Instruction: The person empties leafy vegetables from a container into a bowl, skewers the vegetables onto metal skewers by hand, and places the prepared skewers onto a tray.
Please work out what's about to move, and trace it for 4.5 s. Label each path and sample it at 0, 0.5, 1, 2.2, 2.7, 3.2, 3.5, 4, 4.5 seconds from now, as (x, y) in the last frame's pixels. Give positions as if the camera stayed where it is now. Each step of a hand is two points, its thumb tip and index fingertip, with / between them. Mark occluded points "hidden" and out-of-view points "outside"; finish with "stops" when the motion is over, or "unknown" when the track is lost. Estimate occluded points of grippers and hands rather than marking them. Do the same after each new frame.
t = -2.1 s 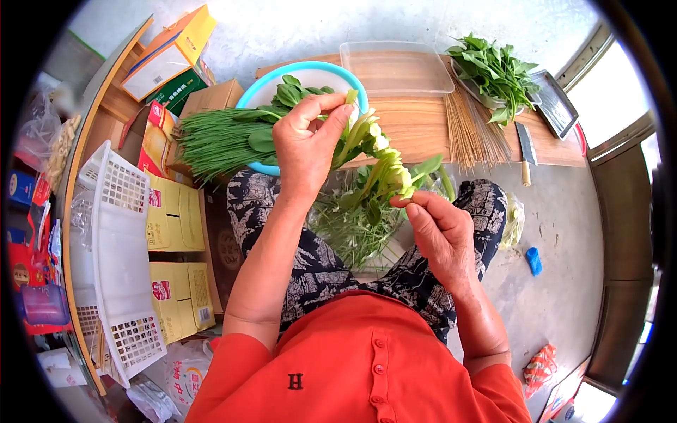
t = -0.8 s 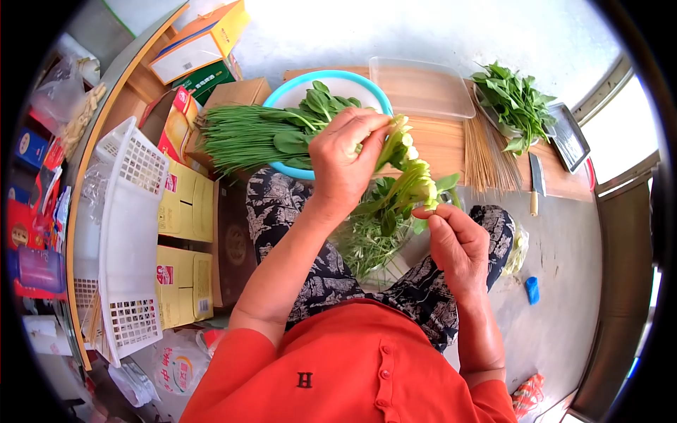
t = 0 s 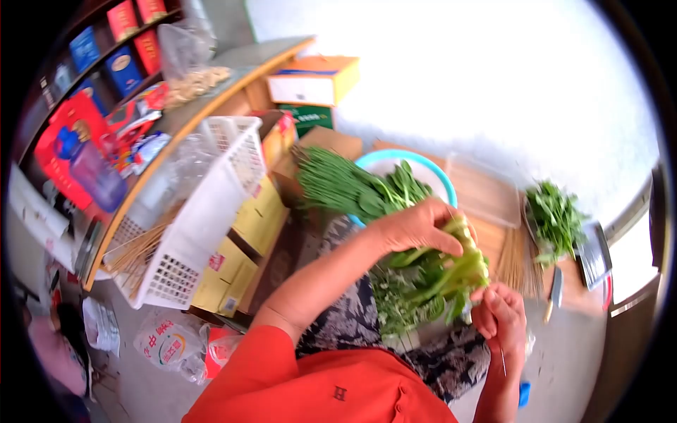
metal skewer threaded with leafy greens: (453, 266) (436, 261) (444, 266) (418, 268) (420, 271) (448, 264) (460, 272) (460, 266) (460, 265)
left hand: (460, 253)/(469, 242) (447, 245)/(454, 235) (456, 258)/(458, 247) (432, 263)/(437, 253) (435, 266)/(439, 257) (456, 244)/(464, 241) (466, 251)/(474, 248) (464, 218)/(475, 234) (466, 213)/(477, 228)
right hand: (491, 290)/(474, 299) (474, 284)/(461, 290) (477, 287)/(466, 292) (457, 285)/(450, 291) (458, 287)/(451, 292) (488, 290)/(476, 297) (497, 300)/(484, 307) (494, 296)/(481, 303) (477, 277)/(492, 270)

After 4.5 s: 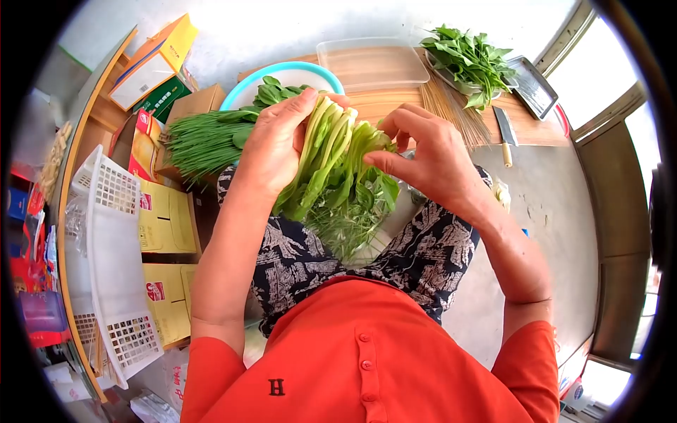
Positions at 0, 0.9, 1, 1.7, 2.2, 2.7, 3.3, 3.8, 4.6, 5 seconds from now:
metal skewer threaded with leafy greens: (341, 153) (341, 155) (341, 154) (342, 150) (344, 152) (352, 158) (331, 139) (318, 131) (358, 65) (341, 26)
left hand: (307, 87)/(341, 96) (308, 90)/(339, 100) (307, 87)/(340, 98) (303, 89)/(345, 98) (307, 90)/(349, 93) (321, 92)/(358, 89) (273, 80)/(316, 75) (255, 82)/(293, 76) (266, 133)/(265, 118) (270, 137)/(272, 122)
right hand: (375, 157)/(393, 138) (366, 147)/(381, 131) (366, 148)/(381, 132) (348, 135)/(360, 120) (347, 128)/(358, 117) (344, 122)/(353, 114) (363, 137)/(374, 119) (390, 150)/(395, 125) (439, 94)/(433, 97) (380, 40)/(376, 42)

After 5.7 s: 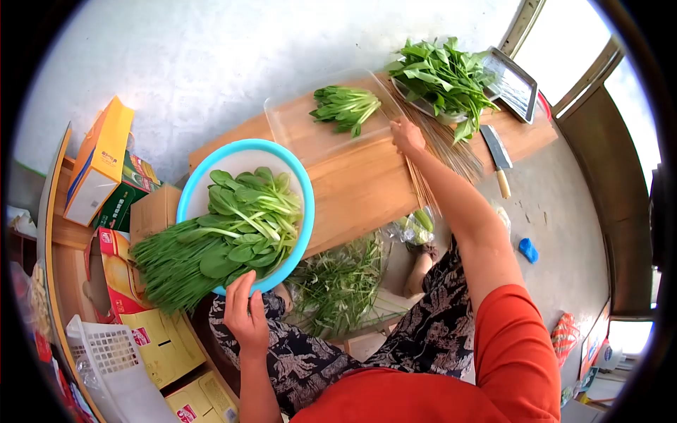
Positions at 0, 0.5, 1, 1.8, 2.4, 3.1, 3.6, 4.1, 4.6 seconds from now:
left hand: (255, 290)/(252, 274) (263, 292)/(262, 276) (269, 289)/(269, 274) (273, 291)/(274, 277) (276, 290)/(277, 276) (279, 292)/(280, 279) stops
right hand: (393, 125)/(396, 126) (461, 173)/(461, 174) (459, 178)/(459, 178) (455, 177)/(456, 178) (456, 176)/(457, 175) (447, 179)/(450, 179) (446, 178)/(448, 178) (445, 178)/(448, 178) (456, 170)/(458, 174)

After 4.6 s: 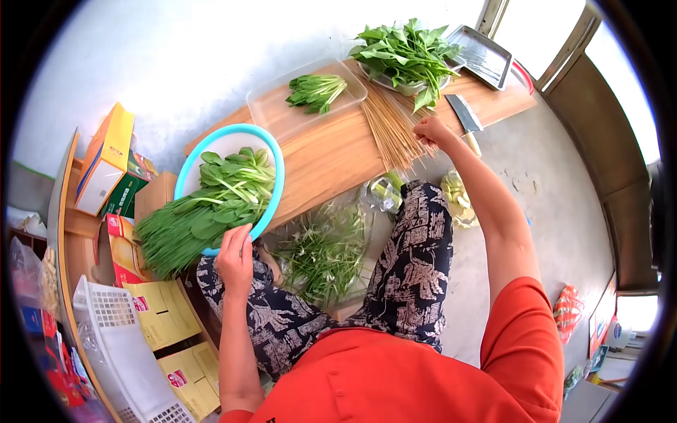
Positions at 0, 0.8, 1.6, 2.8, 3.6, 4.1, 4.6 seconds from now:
thin metal skewer: (416, 132) (309, 232) (339, 211) (319, 194) (332, 216) (320, 228) (331, 284)
small handful of bok choy stalks: hidden hidden (253, 181) (277, 245) (274, 258) (268, 255) (253, 260)
left hand: (248, 237)/(247, 225) (323, 260)/(333, 258) (254, 177)/(265, 167) (280, 217)/(279, 206) (258, 219)/(266, 220) (267, 225)/(263, 218) (249, 235)/(242, 228)
right hand: (415, 132)/(417, 135) (302, 232)/(301, 237) (331, 179)/(321, 190) (284, 197)/(282, 187) (294, 207)/(301, 212) (293, 205)/(290, 213) (286, 259)/(277, 261)

